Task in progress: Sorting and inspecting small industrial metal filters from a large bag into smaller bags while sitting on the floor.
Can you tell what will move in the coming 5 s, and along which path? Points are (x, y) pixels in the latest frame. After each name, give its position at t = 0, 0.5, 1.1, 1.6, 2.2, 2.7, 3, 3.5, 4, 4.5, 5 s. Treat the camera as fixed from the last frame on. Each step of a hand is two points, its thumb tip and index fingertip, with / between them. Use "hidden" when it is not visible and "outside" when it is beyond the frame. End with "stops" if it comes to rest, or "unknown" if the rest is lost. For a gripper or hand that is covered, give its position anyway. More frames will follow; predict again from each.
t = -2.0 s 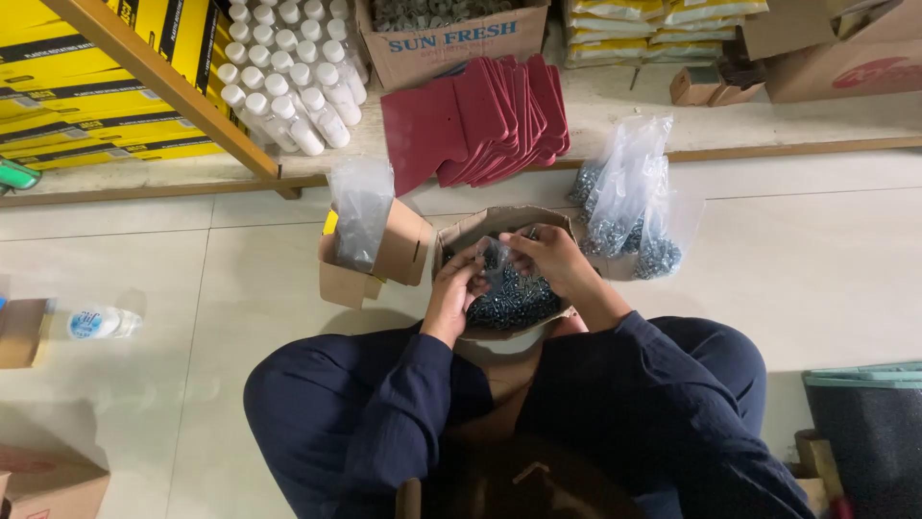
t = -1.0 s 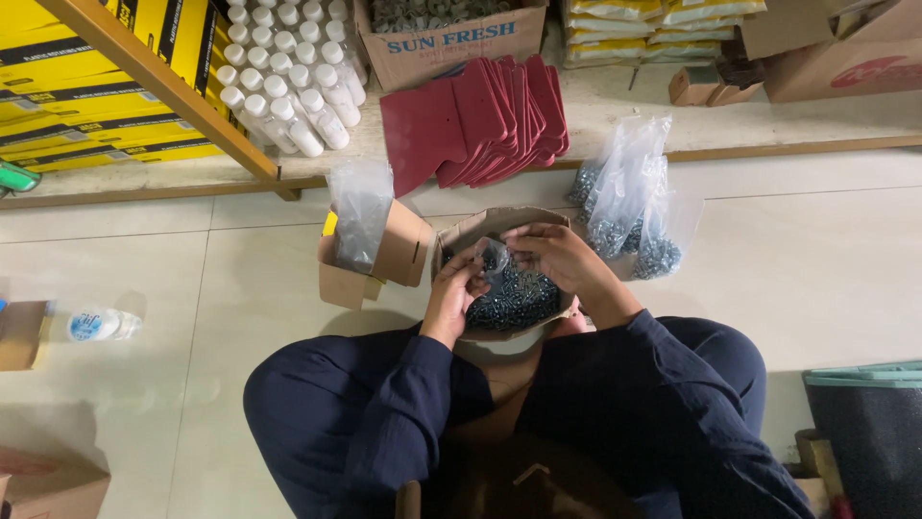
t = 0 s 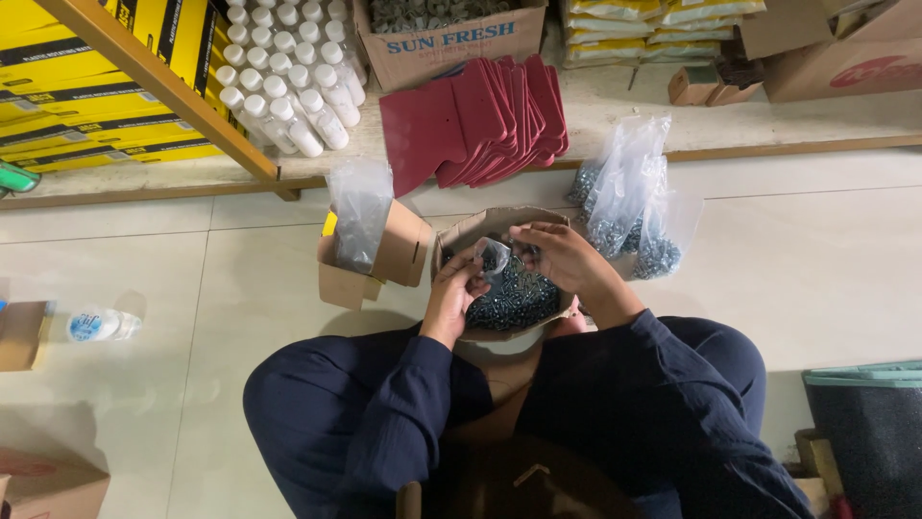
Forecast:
handful of small metal parts: (529, 251) (524, 235) (508, 231) hidden hidden hidden hidden hidden hidden hidden hidden
handful of small metal parts: hidden hidden hidden hidden hidden hidden hidden (519, 277) (539, 259) (542, 258) (529, 259)
left hand: (480, 261)/(480, 246) (479, 261)/(481, 246) (480, 262)/(481, 246) (479, 260)/(480, 246) (471, 253)/(468, 230) (464, 254)/(462, 230) (465, 254)/(462, 231) (468, 251)/(464, 228) (482, 261)/(481, 240) (485, 265)/(486, 243) (485, 265)/(485, 249)
right hand: (518, 228)/(514, 235) (530, 233)/(507, 219) (502, 233)/(497, 219) (497, 237)/(493, 210) (506, 318)/(501, 292) (502, 323)/(506, 305) (504, 334)/(514, 322) (505, 257)/(506, 270) (530, 229)/(529, 240) (526, 238)/(519, 238) (509, 235)/(504, 235)

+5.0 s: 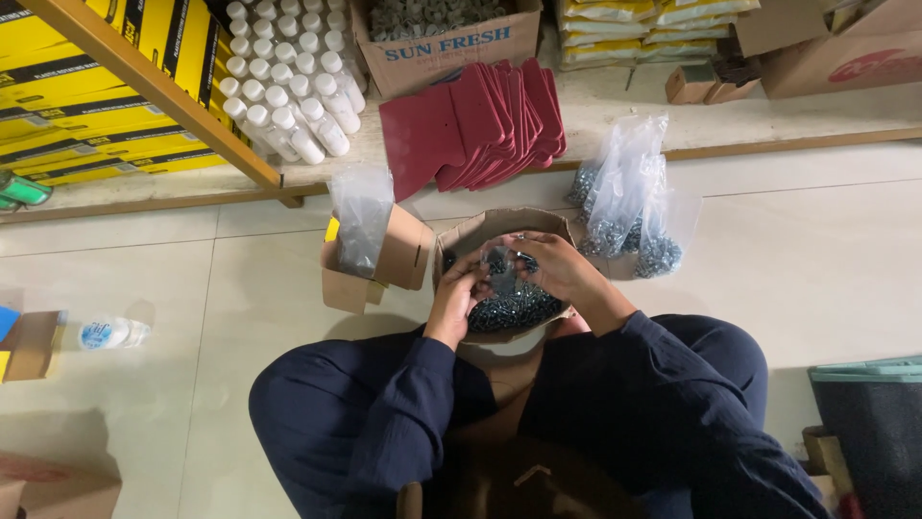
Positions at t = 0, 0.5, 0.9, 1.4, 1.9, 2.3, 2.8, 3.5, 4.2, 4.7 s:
right hand: (506, 238)/(501, 238) (508, 244)/(503, 244) (523, 223)/(499, 226) (533, 234)/(515, 230) (519, 233)/(512, 235) (533, 236)/(512, 221) (530, 240)/(523, 229) (505, 238)/(494, 229) (534, 220)/(501, 216) (537, 226)/(513, 220)

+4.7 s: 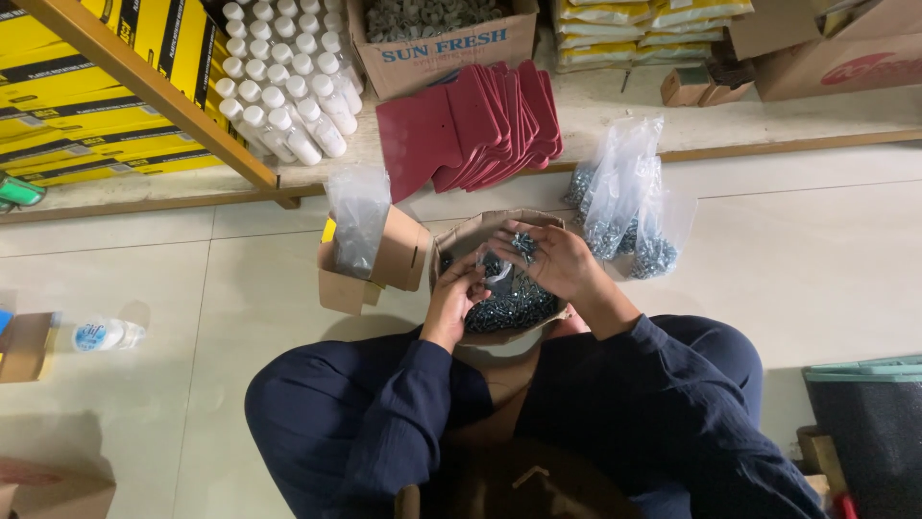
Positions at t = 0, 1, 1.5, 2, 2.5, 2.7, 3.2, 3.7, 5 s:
right hand: (535, 228)/(511, 221) (523, 235)/(517, 232) (496, 260)/(505, 253) (530, 246)/(521, 221) (504, 252)/(500, 222) (509, 237)/(502, 214) (517, 224)/(507, 228) (528, 228)/(506, 224) (527, 244)/(503, 222)

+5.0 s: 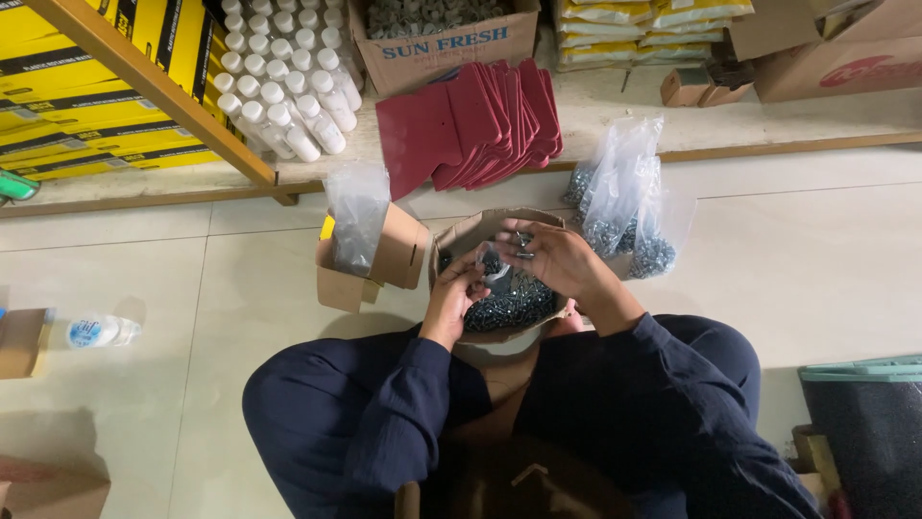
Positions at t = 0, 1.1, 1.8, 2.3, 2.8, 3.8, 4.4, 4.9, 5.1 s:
right hand: (527, 242)/(504, 220) (495, 232)/(492, 243) (510, 217)/(504, 228) (518, 227)/(506, 234) (529, 235)/(511, 223) (523, 236)/(499, 221) (511, 249)/(514, 242) (527, 228)/(509, 209) (512, 241)/(488, 214)

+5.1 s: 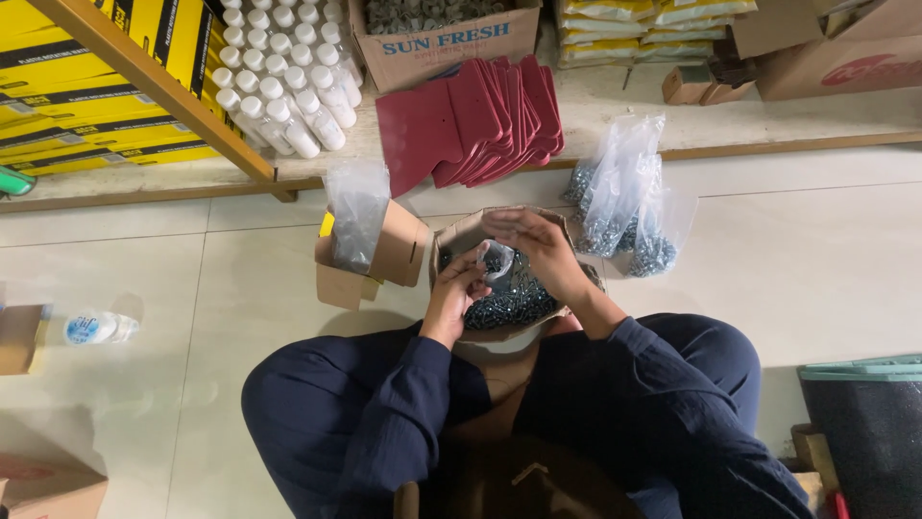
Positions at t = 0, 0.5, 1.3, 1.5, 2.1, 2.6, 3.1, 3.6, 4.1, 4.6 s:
small clear plastic bag: (494, 262) (474, 257) (439, 260) (436, 261) (431, 268) (430, 266) (439, 265) (483, 242) (488, 234) (487, 250)
open cardboard box of metal parts: (504, 280) (504, 280) (497, 278) (493, 275) (464, 269) (481, 270) (496, 261) (516, 256) (515, 255) (516, 265)
left hand: (482, 267)/(483, 248) (457, 249)/(462, 228) (412, 258)/(419, 235) (418, 261)/(418, 239) (414, 266)/(410, 237) (416, 271)/(412, 246) (424, 267)/(419, 241) (467, 249)/(467, 212) (477, 245)/(473, 209) (469, 246)/(466, 214)
right hand: (513, 238)/(490, 211) (517, 253)/(508, 248) (537, 246)/(566, 211) (552, 259)/(562, 256) (511, 222)/(530, 226) (542, 240)/(551, 231) (465, 340)/(479, 312) (485, 314)/(493, 311) (481, 318)/(491, 312) (478, 323)/(480, 326)

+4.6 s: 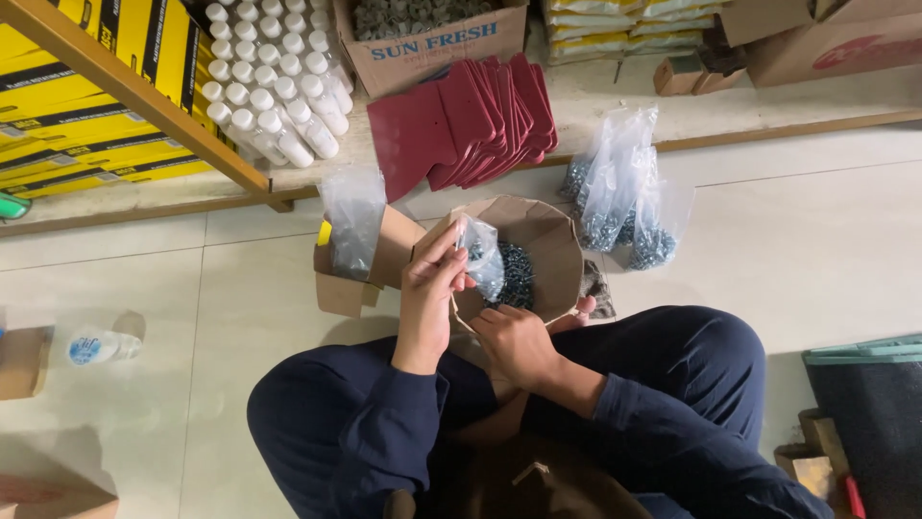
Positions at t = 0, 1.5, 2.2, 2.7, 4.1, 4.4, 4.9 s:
small clear plastic bag: (481, 255) (465, 276) (455, 274) (465, 276) (462, 270) stops
open cardboard box of metal parts: (511, 268) (490, 283) stops
handful of small metal parts: hidden hidden (515, 259) (499, 253) (492, 245) (476, 248) (508, 248)
left hand: (463, 252)/(458, 220) (453, 271)/(450, 267) (447, 272)/(432, 260) (456, 275)/(449, 267) (447, 274)/(434, 258) (450, 275)/(438, 257) (443, 272)/(438, 252)
right hand: (477, 329)/(480, 331) (511, 295)/(516, 299) (515, 254)/(509, 251) (484, 250)/(490, 255) (498, 239)/(483, 229) (471, 245)/(460, 239) (502, 235)/(496, 231)

